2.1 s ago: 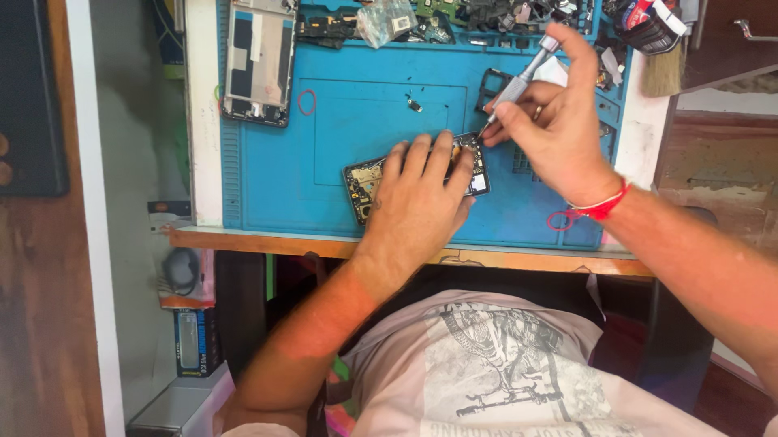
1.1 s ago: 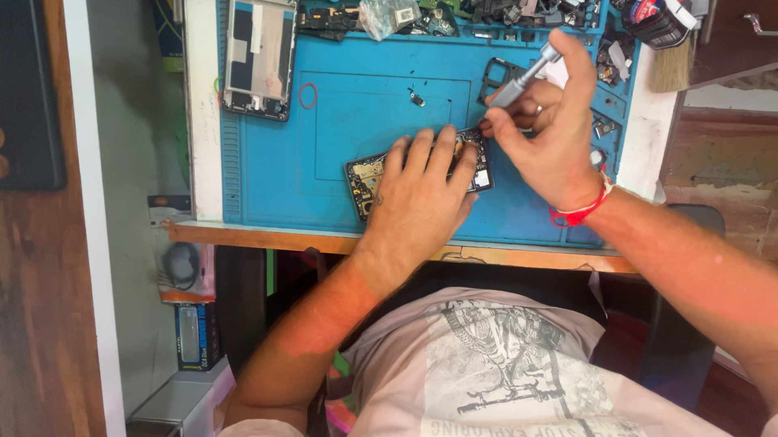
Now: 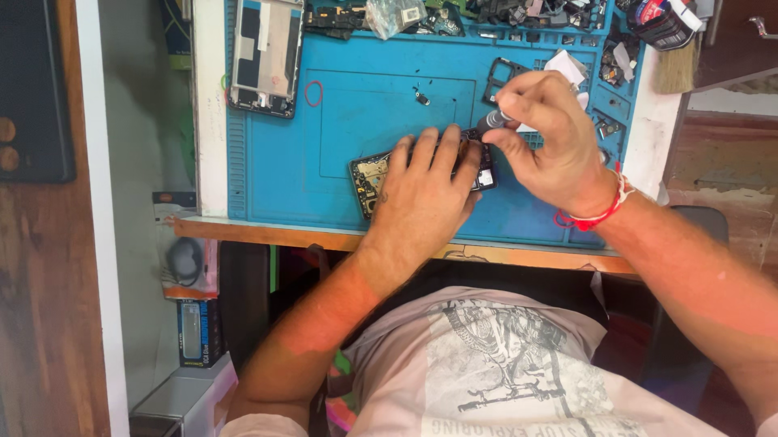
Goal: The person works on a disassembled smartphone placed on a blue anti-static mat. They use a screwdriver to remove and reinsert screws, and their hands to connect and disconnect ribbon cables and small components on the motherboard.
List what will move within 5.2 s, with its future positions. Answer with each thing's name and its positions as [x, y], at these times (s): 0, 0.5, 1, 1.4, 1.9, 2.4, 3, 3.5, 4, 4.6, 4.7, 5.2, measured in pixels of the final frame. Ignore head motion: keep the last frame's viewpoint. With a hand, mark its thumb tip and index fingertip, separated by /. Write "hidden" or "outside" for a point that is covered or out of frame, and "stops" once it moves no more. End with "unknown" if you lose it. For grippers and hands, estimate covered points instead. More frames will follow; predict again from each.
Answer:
opened blue smartphone: [422, 174] [424, 174] [425, 173] [428, 173] [434, 173] [519, 158] [529, 179] [527, 181] [537, 185] [538, 186] [541, 184] [546, 180]
silver precision screwdriver: [496, 120] [496, 119] [499, 117] [570, 82] [526, 155] [601, 100] [617, 131] [609, 135] [629, 121] [632, 125] [636, 121] [636, 111]
left hand: [474, 196]/[474, 143] [475, 196]/[475, 143] [475, 199]/[474, 144] [474, 206]/[470, 154] [487, 196]/[482, 130] [512, 102]/[507, 67] [510, 124]/[532, 91] [509, 120]/[526, 95] [503, 124]/[536, 91] [516, 127]/[540, 89] [516, 132]/[539, 91] [520, 135]/[542, 92]
right hand: [487, 136]/[505, 95] [486, 135]/[502, 95] [497, 129]/[510, 94] [564, 96]/[577, 35] [501, 164]/[499, 153] [563, 102]/[559, 103] [571, 127]/[575, 134] [566, 130]/[571, 135] [583, 121]/[581, 125] [584, 124]/[587, 128] [587, 121]/[592, 123] [590, 113]/[594, 110]

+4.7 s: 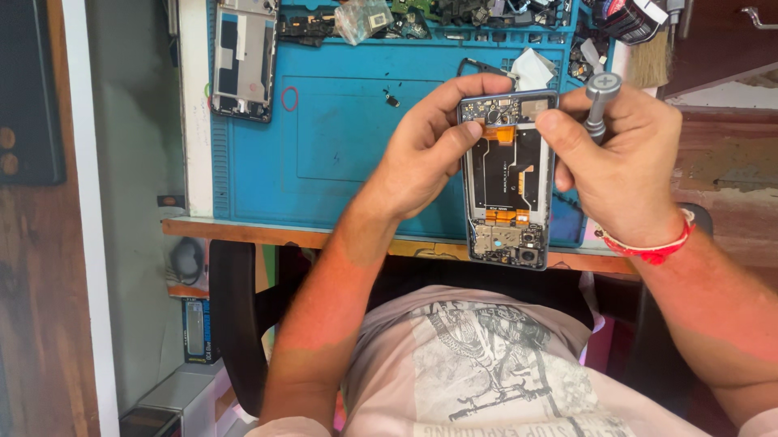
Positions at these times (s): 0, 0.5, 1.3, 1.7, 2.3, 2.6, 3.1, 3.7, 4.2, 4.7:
opened blue smartphone: [508, 180] [513, 176] [501, 185] [501, 188] [500, 189] [503, 187] [503, 186] [494, 190] [490, 196] [497, 168]
silver precision screwdriver: [596, 114] [597, 105] [558, 121] [568, 127] [565, 130] [562, 128] [564, 126] [548, 132] [545, 142] [539, 123]
left hand: [481, 129]/[502, 89] [483, 132]/[503, 89] [487, 135]/[493, 93] [489, 138]/[499, 94] [489, 136]/[501, 95] [482, 135]/[504, 99] [489, 128]/[508, 102] [482, 136]/[502, 104] [482, 134]/[502, 107] [471, 117]/[478, 87]
right hand: [548, 116]/[554, 118] [552, 108]/[558, 105] [520, 124]/[529, 92] [520, 131]/[533, 119] [515, 139]/[558, 137] [517, 134]/[534, 129] [519, 129]/[531, 121] [509, 136]/[540, 136] [505, 143]/[520, 135] [501, 121]/[507, 111]

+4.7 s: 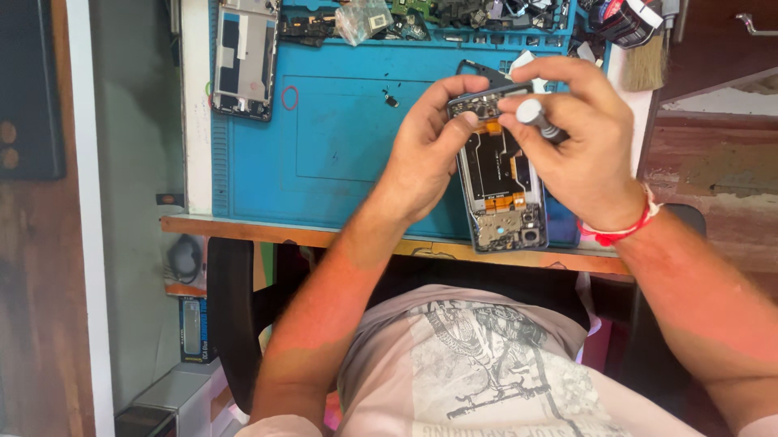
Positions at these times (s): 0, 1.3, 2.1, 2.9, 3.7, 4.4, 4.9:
opened blue smartphone: [498, 168] [475, 167] [481, 166] [479, 167] [472, 167] [472, 165] [485, 161]
silver precision screwdriver: [541, 123] [480, 173] [458, 198] [456, 198] [448, 197] [446, 204] [462, 205]
left hand: [474, 116]/[480, 87] [413, 172]/[413, 164] [412, 168]/[410, 158] [414, 171]/[412, 155] [415, 217]/[426, 180] [411, 178]/[401, 162] [426, 162]/[423, 143]
right hand: [504, 120]/[509, 110] [462, 189]/[453, 162] [470, 207]/[442, 191] [468, 207]/[440, 190] [459, 202]/[425, 172] [453, 209]/[421, 171] [467, 207]/[433, 168]

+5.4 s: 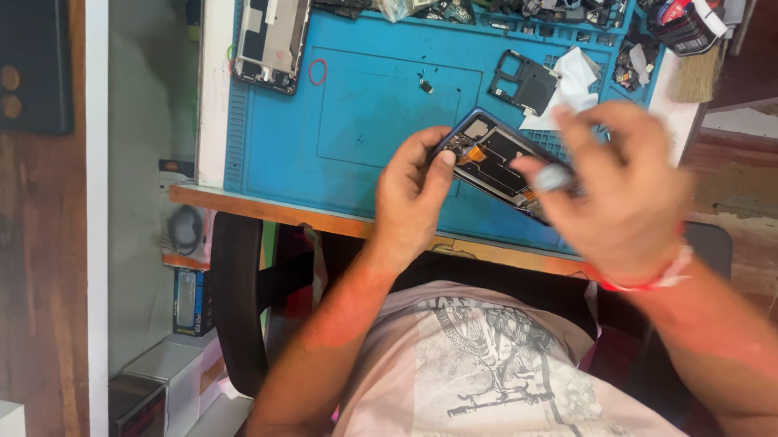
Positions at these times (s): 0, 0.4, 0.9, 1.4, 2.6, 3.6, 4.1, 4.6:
opened blue smartphone: [508, 171] [503, 175] [507, 177] [511, 180] [506, 177] [524, 164] [538, 168] [505, 145]
silver precision screwdriver: [557, 180] [563, 191] [567, 195] [570, 187] [564, 192] [528, 111] [529, 112] [553, 177]
left hand: [448, 154]/[454, 132] [449, 142]/[466, 119] [456, 143]/[466, 124] [456, 140]/[462, 119] [455, 143]/[462, 129] [508, 157]/[499, 154] [520, 158]/[512, 154] [457, 100]/[459, 84]
right hand: [527, 161]/[562, 115] [537, 201]/[553, 181] [542, 204]/[553, 182] [540, 196]/[551, 182] [543, 204]/[554, 179] [535, 136]/[535, 119] [535, 139]/[536, 120] [520, 172]/[552, 75]

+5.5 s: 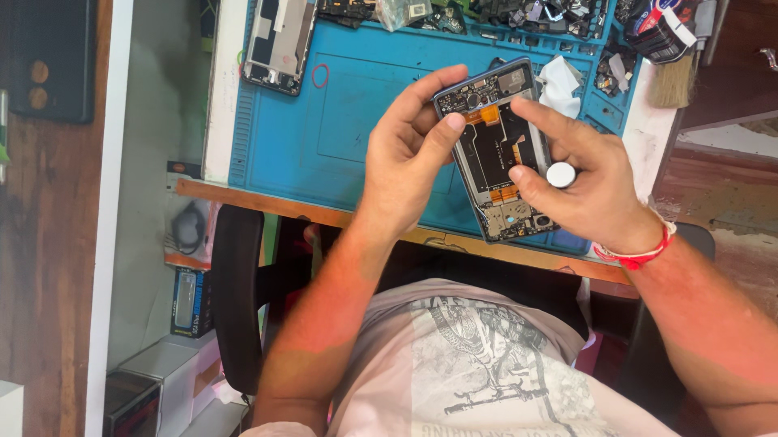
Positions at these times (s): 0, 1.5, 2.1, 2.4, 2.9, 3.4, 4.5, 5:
opened blue smartphone: [500, 151] [506, 166] [511, 172] [525, 204] [538, 214] [534, 219] [520, 217] [517, 217]
silver precision screwdriver: [562, 175] [587, 195] [584, 203] [610, 153] [630, 157] [625, 171] [622, 164] [620, 163]
left hand: [459, 118]/[459, 72] [458, 125]/[465, 84] [458, 131]/[470, 89] [490, 148]/[506, 109] [503, 150]/[524, 109] [514, 161]/[526, 115] [511, 163]/[513, 121] [515, 168]/[515, 124]
right hand: [516, 175]/[524, 102] [528, 192]/[536, 111] [532, 188]/[555, 111] [545, 144]/[561, 107] [550, 161]/[561, 144] [548, 162]/[561, 146] [554, 154]/[563, 143] [549, 156]/[556, 142]

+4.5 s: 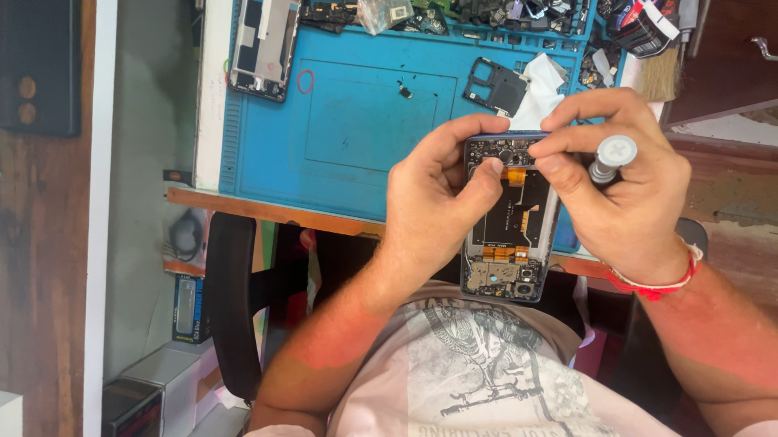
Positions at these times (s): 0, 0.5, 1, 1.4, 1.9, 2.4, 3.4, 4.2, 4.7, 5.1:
opened blue smartphone: [509, 218] [506, 218] [508, 217] [507, 218] [505, 218] [506, 212] [499, 206] stops
silver precision screwdriver: [608, 163] [606, 162] [611, 139] [612, 130] [591, 146] [590, 157] [587, 158] [578, 148] [572, 145] [579, 138]
right hand: [540, 155]/[549, 143] [535, 157]/[542, 142] [549, 144]/[544, 129] [563, 137]/[547, 128] [538, 154]/[537, 147] [532, 165]/[533, 154] [531, 157]/[533, 143] [527, 151]/[523, 140] [522, 151]/[519, 134] [525, 155]/[533, 123]

